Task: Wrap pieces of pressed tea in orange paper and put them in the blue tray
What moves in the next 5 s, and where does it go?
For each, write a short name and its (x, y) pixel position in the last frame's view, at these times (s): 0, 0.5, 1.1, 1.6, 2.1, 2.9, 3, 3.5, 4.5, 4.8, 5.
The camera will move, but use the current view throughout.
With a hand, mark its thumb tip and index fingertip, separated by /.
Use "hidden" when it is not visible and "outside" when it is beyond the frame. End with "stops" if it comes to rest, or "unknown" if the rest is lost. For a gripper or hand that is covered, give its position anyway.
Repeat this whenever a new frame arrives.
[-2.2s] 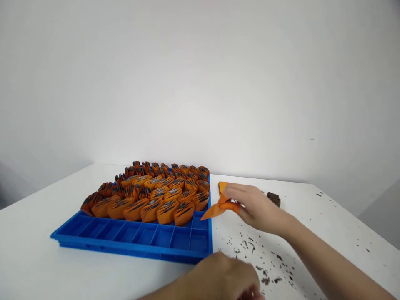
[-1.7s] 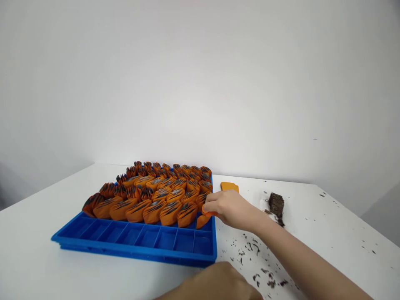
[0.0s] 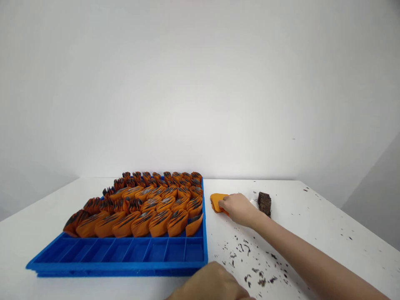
orange paper wrapper: hidden hidden hidden (222, 209) (234, 200) (229, 250) (231, 252) (241, 266) (228, 248) (225, 244) (223, 241)
stack of orange papers: (219, 203) (219, 212) (222, 212) (223, 215) (227, 212) stops
left hand: outside outside outside outside (240, 269)/(244, 276) (236, 252)/(247, 246) (241, 256)/(249, 250) (251, 272)/(257, 265) (230, 245)/(231, 255) (230, 245)/(224, 247) (231, 242)/(224, 242)
right hand: (231, 208)/(227, 212) (234, 221)/(229, 225) (244, 218)/(236, 222) (237, 219)/(233, 219) (238, 209)/(242, 213) (241, 263)/(234, 250) (243, 266)/(235, 251) (238, 265)/(238, 255) (267, 206)/(266, 191) (267, 202)/(267, 192) (267, 200)/(266, 193)

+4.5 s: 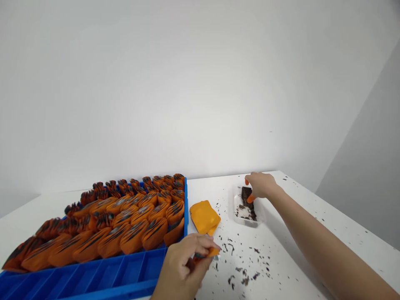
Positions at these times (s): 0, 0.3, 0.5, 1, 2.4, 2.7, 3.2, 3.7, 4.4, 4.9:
orange paper wrapper: (206, 255) (203, 251) (201, 248) (200, 248) (198, 254) (199, 255) (199, 256) (203, 250) (205, 246) (204, 231)
piece of pressed tea: hidden hidden hidden (243, 190) (198, 246) (199, 249) (198, 248) (203, 242) (212, 234) hidden
left hand: (209, 252)/(208, 263) (209, 251)/(203, 254) (210, 247)/(202, 249) (208, 246)/(201, 245) (210, 252)/(206, 238) (211, 253)/(207, 240) (209, 251)/(207, 240) (208, 246)/(209, 242) (208, 250)/(213, 254) (222, 266)/(214, 264)
right hand: (250, 201)/(249, 185) (250, 197)/(249, 187) (249, 195)/(248, 187) (247, 188)/(247, 188) (211, 249)/(208, 243) (210, 250)/(210, 242) (208, 248)/(205, 242) (211, 239)/(212, 243) (210, 247)/(212, 233) (213, 223)/(210, 227)

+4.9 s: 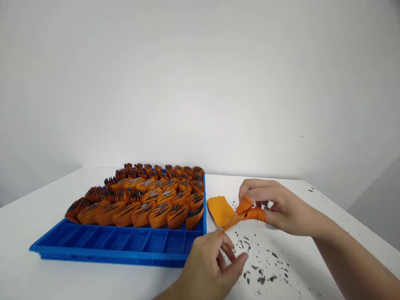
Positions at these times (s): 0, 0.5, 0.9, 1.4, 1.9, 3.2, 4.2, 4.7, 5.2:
orange paper wrapper: (233, 221) (193, 221) (193, 221) (194, 219) (194, 219) hidden hidden hidden hidden
orange paper wrapper: hidden hidden hidden hidden (219, 205) (224, 226) (237, 250) (236, 251) (232, 237)
stack of orange papers: (220, 210) (220, 210) (220, 210) (220, 210) (221, 212) (231, 208) stops
piece of pressed tea: hidden hidden hidden hidden hidden hidden hidden (261, 192) (253, 200)
clear plastic tub of tea: (265, 199) (265, 199) (265, 199) (265, 199) (265, 199) (265, 199) (265, 199) (268, 207) (279, 187)
left hand: (245, 257)/(236, 254) outside outside outside outside (220, 229)/(216, 205) (234, 245)/(234, 258) (234, 254)/(240, 257) (236, 242)/(232, 232)
right hand: (244, 214)/(241, 218) (205, 209)/(204, 215) (197, 213)/(199, 215) (232, 223)/(222, 213) (237, 215)/(229, 215) (247, 232)/(243, 216) (269, 201)/(262, 185) (266, 194)/(264, 189) (260, 197)/(260, 197)

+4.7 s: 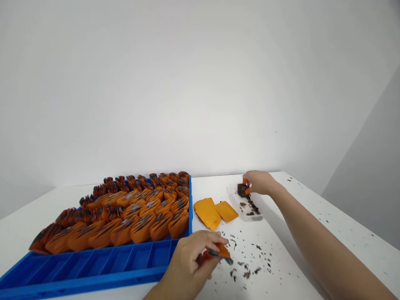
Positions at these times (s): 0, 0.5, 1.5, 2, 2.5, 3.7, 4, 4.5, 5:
orange paper wrapper: (217, 253) (214, 239) (203, 238) (206, 236) (200, 232) (215, 247) (212, 242) (207, 241) (200, 237)
piece of pressed tea: (244, 189) (231, 199) (216, 226) (208, 227) (203, 225) (241, 205) (234, 223) (212, 233) (200, 228)
clear plastic tub of tea: (246, 203) (233, 183) stops
left hand: (215, 256)/(220, 257) (217, 244)/(215, 234) (211, 235)/(209, 233) (213, 237)/(204, 227) (212, 231)/(207, 227) (209, 251)/(212, 255) (213, 243)/(211, 246) (217, 242)/(209, 228) (213, 236)/(208, 224)
right hand: (248, 191)/(247, 185) (237, 196)/(237, 196) (225, 218)/(232, 221) (223, 209)/(231, 218) (214, 212)/(223, 220) (250, 199)/(252, 202) (243, 217)/(247, 219) (221, 227)/(230, 226) (218, 217)/(225, 225)

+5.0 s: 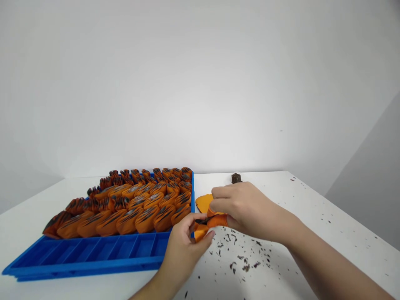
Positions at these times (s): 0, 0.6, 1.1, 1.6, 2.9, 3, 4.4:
orange paper wrapper: (202, 230) (206, 227) (204, 229) (206, 228) (180, 221) stops
piece of pressed tea: (202, 221) (209, 213) (208, 225) hidden hidden hidden hidden
left hand: (215, 230)/(210, 218) (215, 229)/(211, 236) (212, 227)/(213, 218) (213, 228)/(213, 230) outside outside (229, 291)/(219, 299)
right hand: (221, 212)/(227, 219) (226, 206)/(228, 211) (216, 226)/(220, 223) (221, 221)/(220, 220) (185, 218)/(189, 220) (184, 218)/(188, 221) (240, 206)/(227, 199)

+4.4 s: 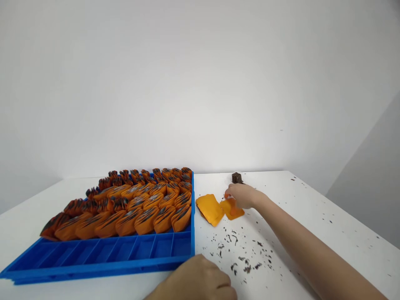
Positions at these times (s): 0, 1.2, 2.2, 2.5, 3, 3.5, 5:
orange paper wrapper: (232, 208) (217, 228) (222, 247) (216, 240) (201, 224) (206, 233) (202, 237)
piece of pressed tea: hidden hidden (242, 177) (243, 173) (221, 207) (217, 205) (207, 221)
left hand: (230, 293)/outside (210, 228)/(217, 229) (217, 248)/(213, 254) (216, 237)/(209, 244) (207, 219)/(197, 222) (214, 229)/(212, 220) (220, 237)/(210, 219)
right hand: (240, 206)/(227, 199) (228, 178)/(231, 174) (244, 177)/(242, 177) (248, 171)/(247, 174) (228, 204)/(236, 204) (225, 203)/(231, 203) (219, 213)/(221, 215)

